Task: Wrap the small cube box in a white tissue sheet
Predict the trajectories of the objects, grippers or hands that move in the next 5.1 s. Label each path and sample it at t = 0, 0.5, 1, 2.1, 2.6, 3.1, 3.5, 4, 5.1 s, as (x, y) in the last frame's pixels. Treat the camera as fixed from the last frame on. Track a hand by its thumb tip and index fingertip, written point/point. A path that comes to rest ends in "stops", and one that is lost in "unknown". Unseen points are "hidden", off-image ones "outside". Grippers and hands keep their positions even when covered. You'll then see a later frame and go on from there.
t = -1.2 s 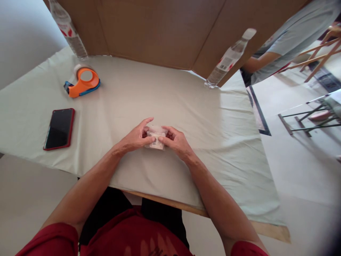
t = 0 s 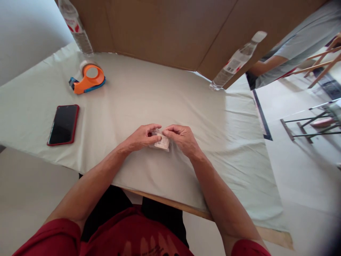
left hand: (162, 138)/(162, 128) (162, 136)/(162, 137) (157, 133)/(159, 132) (155, 136)/(161, 137) (153, 133)/(159, 131) (154, 133)/(157, 122) (159, 141)/(160, 122) (155, 137)/(158, 119) (158, 137)/(159, 113)
right hand: (163, 131)/(162, 135) (164, 134)/(160, 136) (160, 142)/(157, 136) (159, 149)/(164, 125) (159, 148)/(163, 125) (162, 143)/(167, 123) (162, 144)/(168, 124) (172, 135)/(170, 130) (172, 113)/(170, 118)

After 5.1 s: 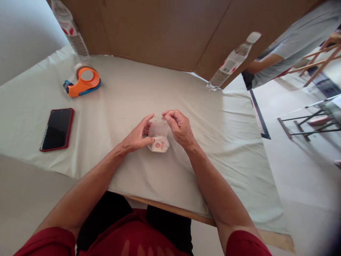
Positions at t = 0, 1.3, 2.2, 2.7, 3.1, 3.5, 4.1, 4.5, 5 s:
small cream cube box: (159, 145) (153, 139) (153, 139) (153, 139) (154, 138) (199, 132) (201, 136) (201, 136) (200, 132)
white tissue sheet: (159, 137) (157, 128) (154, 124) (152, 136) stops
left hand: (154, 140)/(155, 115) (140, 117)/(137, 119) (130, 120)/(127, 109) (143, 125)/(147, 121) (146, 141)/(151, 118) (156, 153)/(156, 126) (155, 154)/(153, 125) (152, 145)/(149, 124) (152, 149)/(150, 123)
right hand: (167, 115)/(166, 120) (167, 120)/(169, 126) (176, 116)/(179, 112) (165, 159)/(161, 156) (155, 144)/(154, 130) (197, 134)/(202, 124) (157, 151)/(159, 130) (166, 150)/(166, 133) (191, 136)/(195, 126)

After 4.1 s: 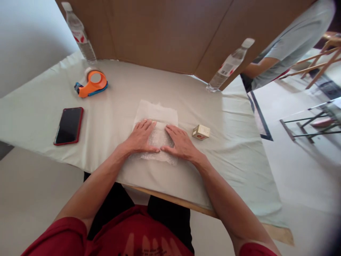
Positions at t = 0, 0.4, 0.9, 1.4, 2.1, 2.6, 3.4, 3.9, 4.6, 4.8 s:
small cream cube box: (201, 132) (201, 132) (199, 128) (155, 132) (156, 133) (156, 133) (157, 139) stops
white tissue sheet: (156, 132) (156, 132) (156, 132) (156, 132) (156, 132) (156, 132) (158, 124) (155, 126) (153, 126) (152, 126)
left hand: (157, 150)/(155, 123) (155, 141)/(152, 122) (155, 146)/(152, 121) (143, 133)/(149, 117) (142, 132)/(148, 119) (142, 157)/(149, 146) (155, 129)/(152, 130) (156, 131)/(152, 133) (151, 132)/(149, 132) (140, 131)/(139, 129)
right hand: (159, 147)/(161, 128) (168, 146)/(168, 130) (192, 133)/(195, 124) (155, 139)/(154, 123) (158, 139)/(155, 125) (157, 139)/(155, 124) (166, 133)/(164, 128) (163, 133)/(166, 134) (155, 140)/(153, 138) (153, 139)/(150, 135)

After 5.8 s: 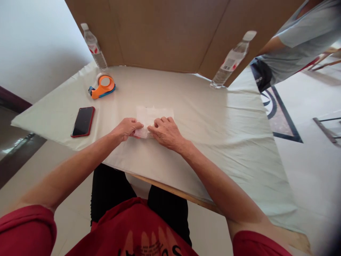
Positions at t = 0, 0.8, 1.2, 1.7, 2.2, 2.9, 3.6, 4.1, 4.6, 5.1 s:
small cream cube box: (150, 132) (150, 132) (150, 132) (150, 132) (150, 132) (150, 132) (150, 123) stops
white tissue sheet: (153, 122) (160, 121) (162, 124) (164, 124) (163, 123) (162, 120) (156, 118) (157, 121) stops
left hand: (142, 126)/(139, 126) (152, 125)/(154, 125) (153, 129)/(156, 126) (153, 128)/(158, 127) (155, 127)/(158, 127) (158, 127)/(161, 128) (158, 125)/(156, 121) (155, 128)/(157, 125) (156, 127)/(160, 126) (155, 129)/(160, 129)
right hand: (152, 132)/(152, 131) (156, 135)/(152, 123) (174, 129)/(175, 123) (172, 126)/(182, 120) (170, 125)/(180, 119) (164, 124)/(173, 116) (160, 133)/(160, 117) (164, 123)/(160, 122) (164, 119)/(161, 119) (159, 115)/(163, 112)

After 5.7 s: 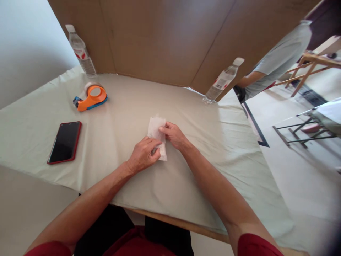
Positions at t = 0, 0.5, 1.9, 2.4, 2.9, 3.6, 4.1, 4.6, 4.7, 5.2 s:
white tissue sheet: (158, 137) (160, 142) (156, 150) (157, 148) (156, 146) (157, 149) stops
left hand: (157, 148)/(163, 145) (156, 148)/(158, 145) (154, 150)/(153, 139) (158, 150)/(152, 129) (156, 148)/(150, 137) (157, 154)/(156, 147) (156, 155)/(159, 144) (157, 154)/(158, 147) (157, 154)/(157, 147) (158, 152)/(159, 144)
right hand: (158, 129)/(158, 127) (157, 134)/(156, 134) (160, 143)/(158, 148) (164, 140)/(161, 136) (162, 144)/(161, 139) (162, 143)/(158, 146) (161, 145)/(155, 147) (166, 138)/(164, 134) (162, 138)/(161, 134) (160, 140)/(161, 142)

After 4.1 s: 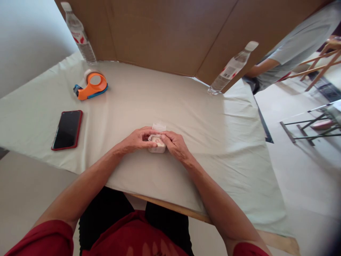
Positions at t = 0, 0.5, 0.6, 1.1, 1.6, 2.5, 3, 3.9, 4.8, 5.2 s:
left hand: (157, 145)/(160, 135) (157, 144)/(158, 137) (157, 143)/(158, 137) (159, 141)/(159, 135) (158, 136)/(155, 124) (157, 140)/(156, 122) (157, 140)/(158, 124) (158, 136)/(158, 135) (145, 127)/(147, 124) (147, 132)/(149, 124)
right hand: (162, 135)/(156, 137) (167, 128)/(166, 125) (164, 129)/(162, 125) (161, 130)/(162, 132) (159, 143)/(160, 133) (157, 140)/(159, 134) (162, 130)/(161, 131) (159, 135)/(156, 135) (175, 128)/(171, 124) (172, 136)/(174, 127)

